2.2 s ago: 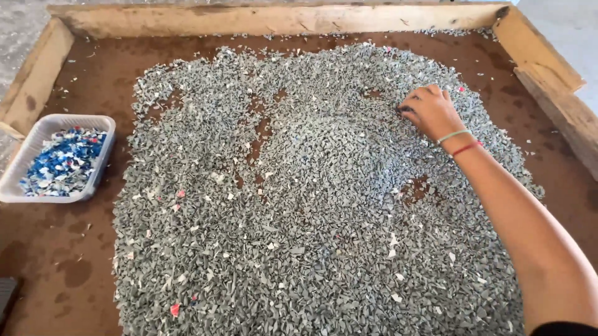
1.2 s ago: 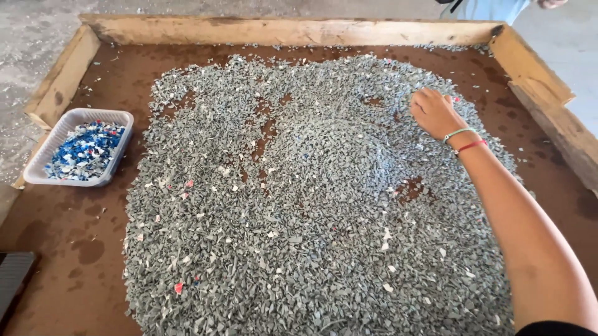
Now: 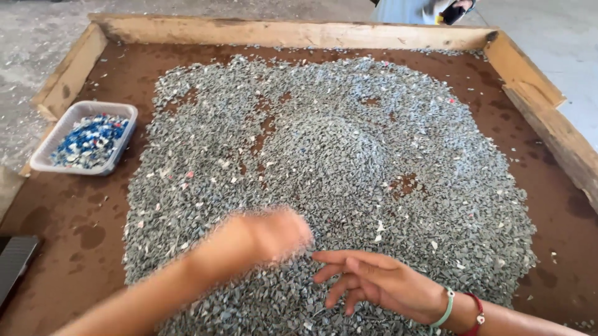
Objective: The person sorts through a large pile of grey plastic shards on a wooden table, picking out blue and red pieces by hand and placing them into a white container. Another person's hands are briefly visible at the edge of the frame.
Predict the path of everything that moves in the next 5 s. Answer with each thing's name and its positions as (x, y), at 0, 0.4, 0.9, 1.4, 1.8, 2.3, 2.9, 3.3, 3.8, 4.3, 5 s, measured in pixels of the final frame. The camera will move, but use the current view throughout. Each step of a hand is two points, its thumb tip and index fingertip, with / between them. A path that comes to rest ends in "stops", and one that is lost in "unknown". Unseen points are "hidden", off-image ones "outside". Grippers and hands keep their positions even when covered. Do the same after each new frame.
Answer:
left hand: (272, 214)/(276, 207) (85, 131)/(88, 125) (120, 138)/(133, 123) (281, 118)/(283, 119) (204, 162)/(221, 155) (257, 184)/(274, 180) (298, 205)/(311, 200) (299, 207)/(311, 202) (310, 204)/(318, 204) (304, 205)/(319, 206) (331, 207)/(339, 197)
right hand: (348, 263)/(314, 257) (396, 192)/(376, 230) (474, 179)/(443, 210) (544, 213)/(540, 257) (432, 159)/(416, 150) (378, 140)/(362, 115) (425, 121)/(431, 93) (390, 132)/(382, 122) (396, 120)/(398, 124) (391, 130)/(386, 124) (402, 132)/(400, 137)

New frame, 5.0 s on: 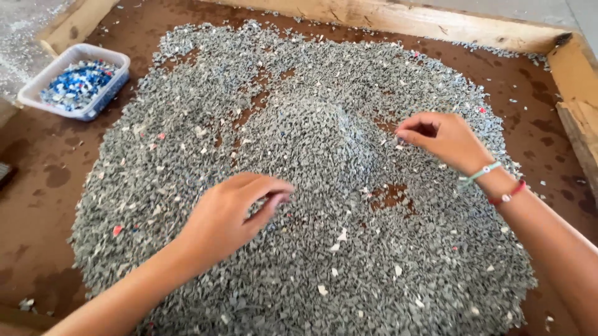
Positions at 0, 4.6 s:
right hand: (399, 134)/(398, 140) (343, 82)/(347, 83)

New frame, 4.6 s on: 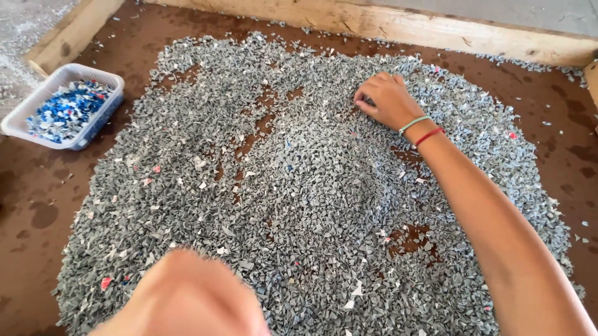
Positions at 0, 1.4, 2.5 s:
right hand: (356, 102)/(361, 103) (341, 102)/(339, 101) (342, 105)/(332, 99)

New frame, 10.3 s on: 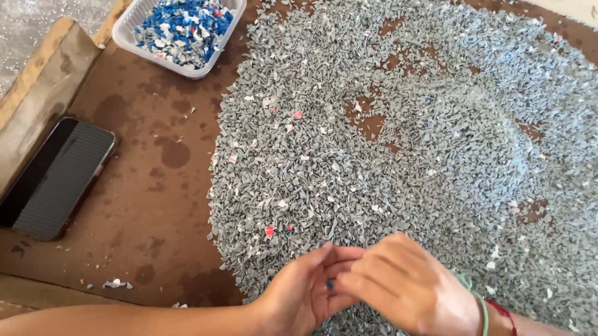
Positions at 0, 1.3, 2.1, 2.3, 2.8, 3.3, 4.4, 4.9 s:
small blue plastic shard: (329, 284) (329, 285) (328, 264) (327, 274) (325, 279) (326, 281) hidden hidden
small blue plastic shard: (429, 99) hidden (349, 249) (345, 265) (344, 278) (343, 278) hidden hidden
left hand: (332, 245)/(366, 255) (339, 248)/(373, 270) (337, 231)/(369, 239) (336, 240)/(373, 250) (341, 250)/(375, 263) (341, 250)/(375, 263) (331, 267)/(363, 278) (298, 169)/(286, 201)
right hand: (352, 297)/(342, 280) (442, 96)/(445, 103) (365, 244)/(353, 232) (413, 150)/(395, 138) (426, 137)/(425, 127) (428, 130)/(424, 125) (347, 327)/(331, 304) (513, 176)/(513, 167)

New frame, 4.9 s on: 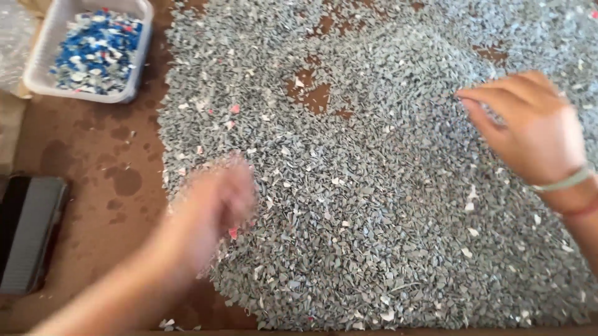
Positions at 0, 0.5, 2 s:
left hand: (238, 161)/(232, 195) (96, 44)/(99, 34) (280, 225)/(301, 209)
right hand: (462, 105)/(459, 96) (423, 185)/(412, 156) (478, 184)/(464, 166)

